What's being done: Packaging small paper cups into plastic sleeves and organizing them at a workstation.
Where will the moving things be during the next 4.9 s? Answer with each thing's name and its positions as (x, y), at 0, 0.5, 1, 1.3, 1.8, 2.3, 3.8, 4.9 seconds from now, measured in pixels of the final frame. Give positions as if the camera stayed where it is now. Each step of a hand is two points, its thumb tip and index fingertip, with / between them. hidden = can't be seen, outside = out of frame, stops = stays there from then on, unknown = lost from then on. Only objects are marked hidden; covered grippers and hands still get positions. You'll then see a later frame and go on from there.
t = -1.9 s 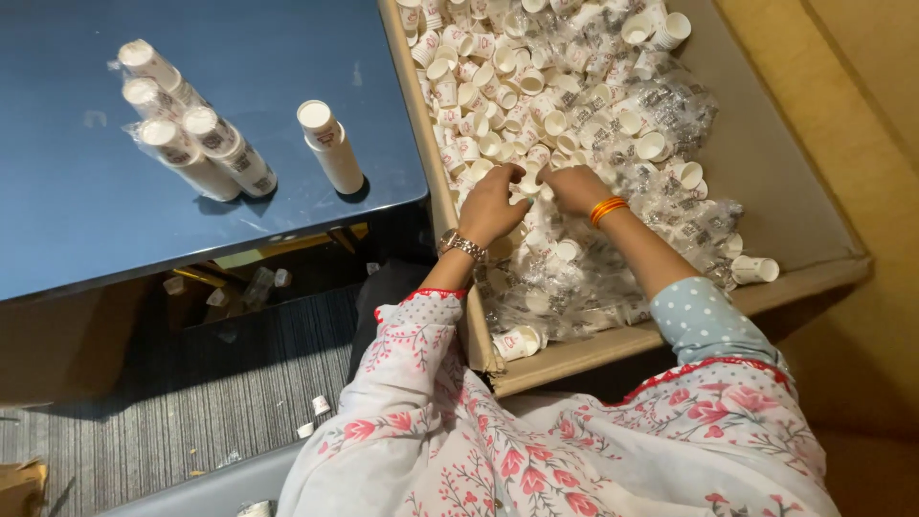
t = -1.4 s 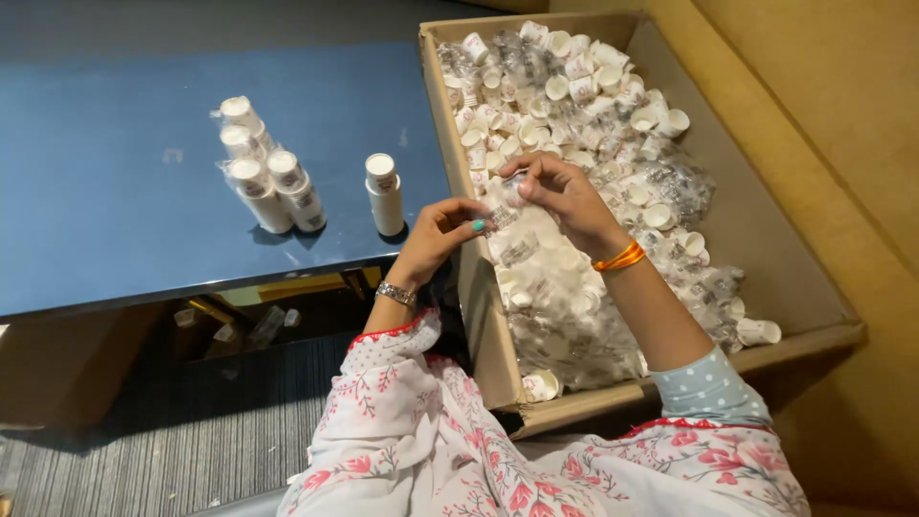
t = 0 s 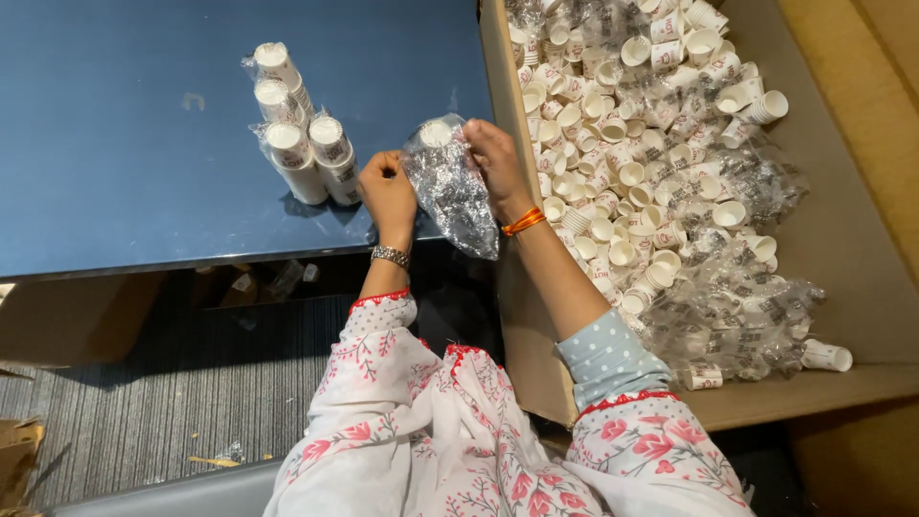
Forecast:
stack of white paper cups: (438, 167) (438, 167) (438, 167) (438, 167) (438, 167) (425, 202) (402, 192) (368, 98)
clear plastic sleeve: (452, 190) (433, 184) (433, 191) (439, 195) (432, 157) (426, 204) (402, 189) (368, 95)
left hand: (404, 158)/(402, 173) (399, 135)/(405, 135) (384, 128)/(389, 133) (392, 124)/(399, 138) (404, 177)/(402, 188) (387, 169)/(394, 172) (391, 214)/(375, 184) (463, 179)/(448, 153)
right hand: (477, 122)/(462, 142) (452, 142)/(452, 166) (453, 147)/(464, 170) (457, 142)/(468, 167) (446, 194)/(453, 193) (432, 170)/(432, 179) (404, 218)/(400, 181) (591, 237)/(580, 229)

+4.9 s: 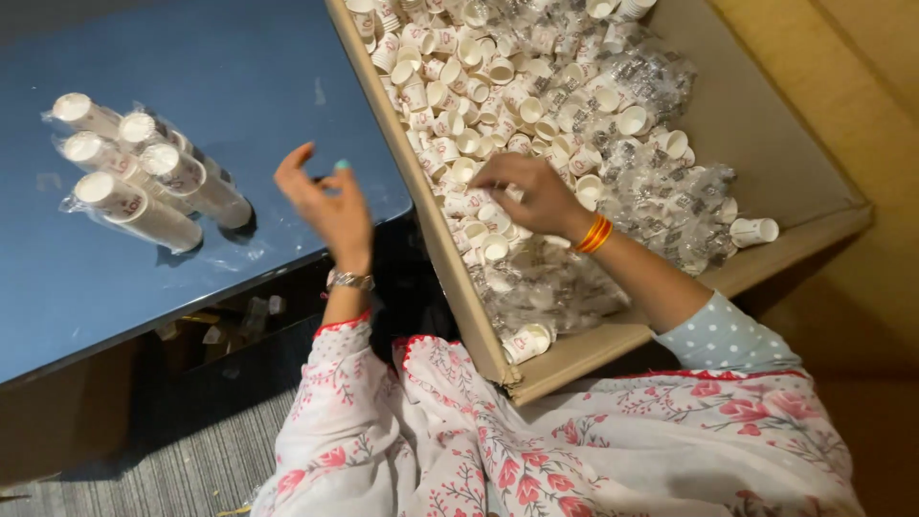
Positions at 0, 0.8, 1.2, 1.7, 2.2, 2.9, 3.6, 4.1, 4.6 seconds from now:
stack of white paper cups: hidden hidden hidden hidden hidden hidden (506, 184) (490, 179) (350, 192)
left hand: (344, 173)/(315, 152) (508, 185)/(513, 176) (399, 125)/(400, 113) (246, 302)/(244, 295) (389, 180)/(395, 169) (500, 166)/(489, 139) (526, 188)/(490, 128) (504, 182)/(484, 150) (383, 177)/(354, 169)
right hand: (490, 193)/(476, 188) (508, 164)/(495, 155) (396, 406)/(387, 339) (446, 408)/(430, 375) (494, 434)/(477, 420) (497, 188)/(489, 177) (532, 126)/(538, 96) (402, 381)/(405, 340) (415, 384)/(433, 386)

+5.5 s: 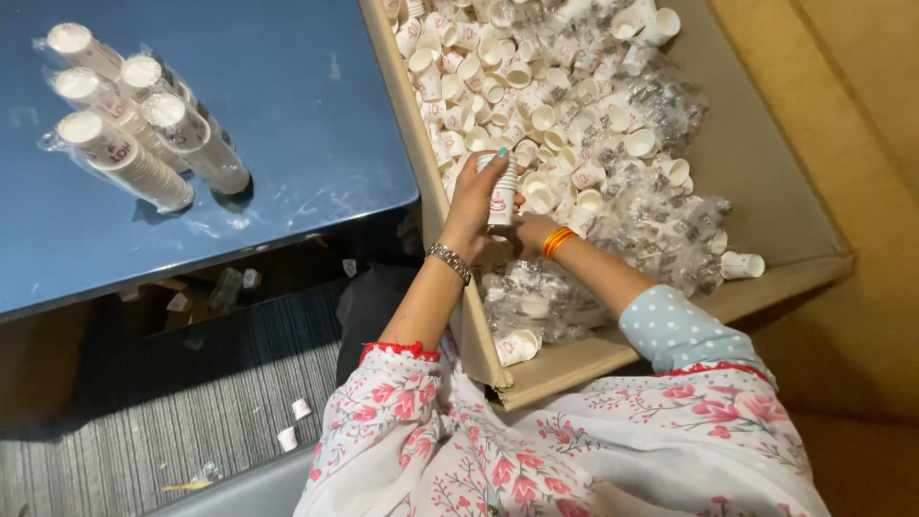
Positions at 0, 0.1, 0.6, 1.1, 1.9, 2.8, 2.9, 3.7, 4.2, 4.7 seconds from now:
stack of white paper cups: (498, 190) (500, 188) (524, 188) (522, 190) (528, 193) (504, 189) stops
left hand: (502, 155)/(504, 156) (510, 161)/(508, 159) (545, 199)/(515, 128) (542, 199)/(533, 164) (551, 201)/(540, 167) (527, 193)/(507, 152) (531, 196)/(503, 146) (526, 201)/(512, 158) stops
right hand: (517, 248)/(494, 228) (506, 249)/(491, 231) (539, 169)/(535, 169) (387, 384)/(386, 355) (490, 416)/(465, 390) (521, 149)/(512, 144) (551, 137)/(541, 127) (514, 222)/(506, 207) (525, 159)/(519, 149) (494, 190)/(480, 174)

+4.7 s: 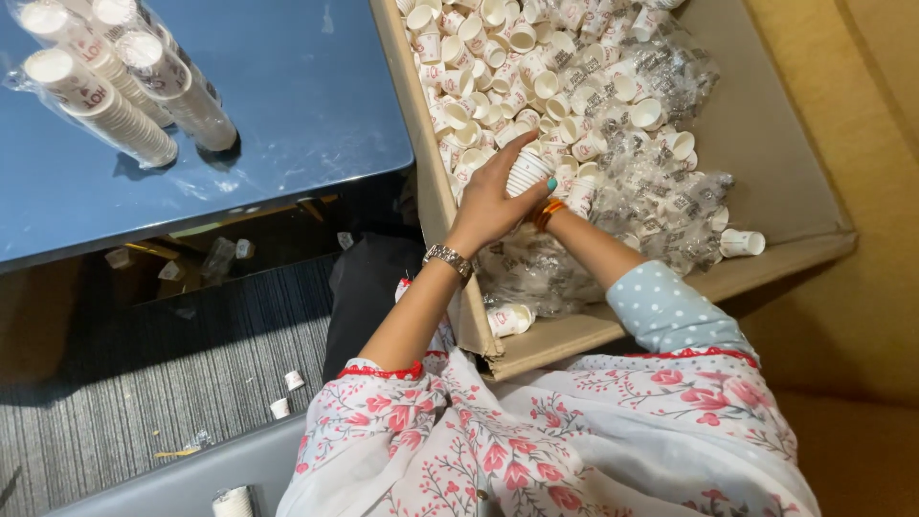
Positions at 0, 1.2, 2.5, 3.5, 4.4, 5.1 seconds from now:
stack of white paper cups: (527, 175) (530, 183) (517, 158) (528, 167) (529, 180) (546, 189)
small white paper cup: hidden (547, 155) (524, 141) hidden hidden hidden
small white paper cup: hidden (592, 188) (587, 105) (535, 152) hidden hidden
left hand: (548, 188)/(534, 132) (553, 193)/(525, 139) (533, 164)/(506, 111) (552, 176)/(535, 133) (551, 183)/(523, 143) (564, 193)/(552, 155)
right hand: (504, 172)/(490, 155) (555, 161)/(543, 139) (580, 109)/(588, 92) (554, 119)/(540, 130) (552, 114)/(548, 125) (497, 205)/(485, 194)

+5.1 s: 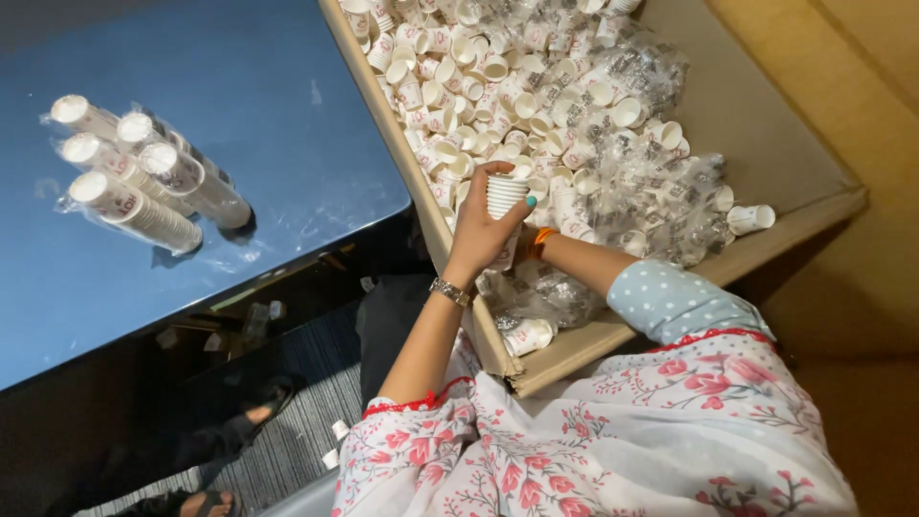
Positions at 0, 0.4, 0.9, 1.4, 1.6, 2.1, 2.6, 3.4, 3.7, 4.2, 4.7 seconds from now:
stack of white paper cups: (505, 204) (494, 208) (494, 206) (505, 210) (501, 206) (477, 226) (288, 183) (304, 197) (304, 197) (320, 200) (316, 195)
small white paper cup: hidden hidden hidden (511, 170) (505, 158) (485, 181) hidden hidden hidden hidden hidden
small white paper cup: hidden hidden hidden hidden hidden hidden hidden hidden (413, 120) (273, 187) (256, 172)
left hand: (525, 204)/(507, 171) (517, 212)/(481, 172) (517, 214)/(497, 177) (527, 217)/(497, 172) (524, 207)/(469, 149) (484, 204)/(479, 161) (325, 193)/(332, 180) (335, 290)/(331, 276) (335, 284)/(315, 268) (338, 215)/(303, 186) (336, 209)/(298, 186)
right hand: (482, 223)/(471, 214) (490, 153)/(488, 157) (514, 209)/(511, 211) (521, 167)/(525, 162) (535, 145)/(534, 149) (512, 181)/(505, 185) (481, 197)/(478, 194) (451, 181)/(442, 173) (419, 147)/(424, 119) (285, 191)/(264, 155) (436, 96)/(429, 83)

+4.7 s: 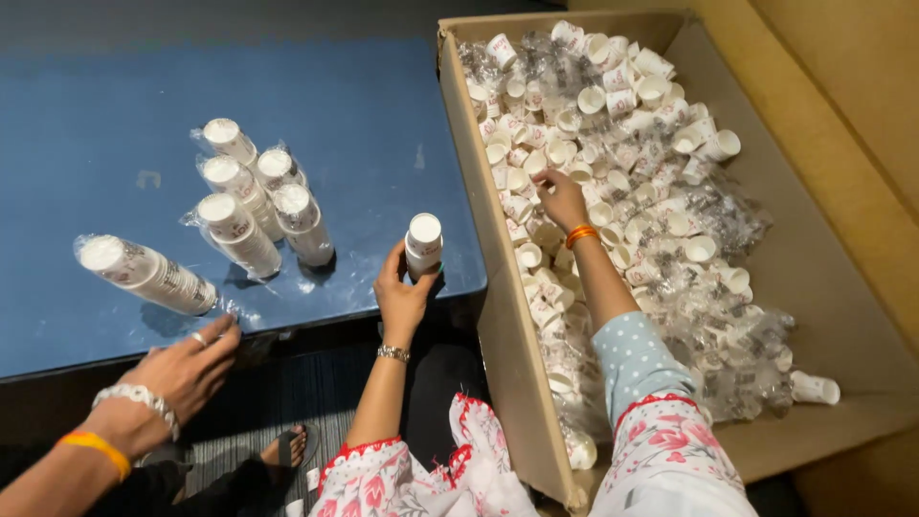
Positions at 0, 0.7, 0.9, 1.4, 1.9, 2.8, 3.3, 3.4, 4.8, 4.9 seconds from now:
clear plastic sleeve: hidden hidden hidden hidden hidden (564, 400) (544, 349) (557, 350) (443, 356) (406, 309)
small white paper cup: hidden (540, 182) (474, 291) (496, 304) (423, 213) (432, 229) stops
crumpled white paper cup: hidden (554, 166) (479, 273) (525, 342) (534, 308) hidden hidden hidden hidden hidden
left hand: (438, 265)/(411, 237) (423, 281)/(375, 254) (479, 300)/(456, 260) (507, 305)/(484, 272) (441, 222)/(403, 188) (523, 373)/(520, 349) (559, 372)/(537, 307) (582, 373)/(570, 316) (435, 290)/(450, 289) (424, 292)/(439, 285)
right hand: (539, 187)/(536, 175) (554, 183)/(563, 184) (492, 306)/(495, 285) (517, 337)/(506, 314) (526, 307)/(525, 286) (569, 374)/(554, 374) (588, 367)/(578, 358) (596, 368)/(581, 352) (458, 316)/(463, 304) (446, 306)/(450, 293)

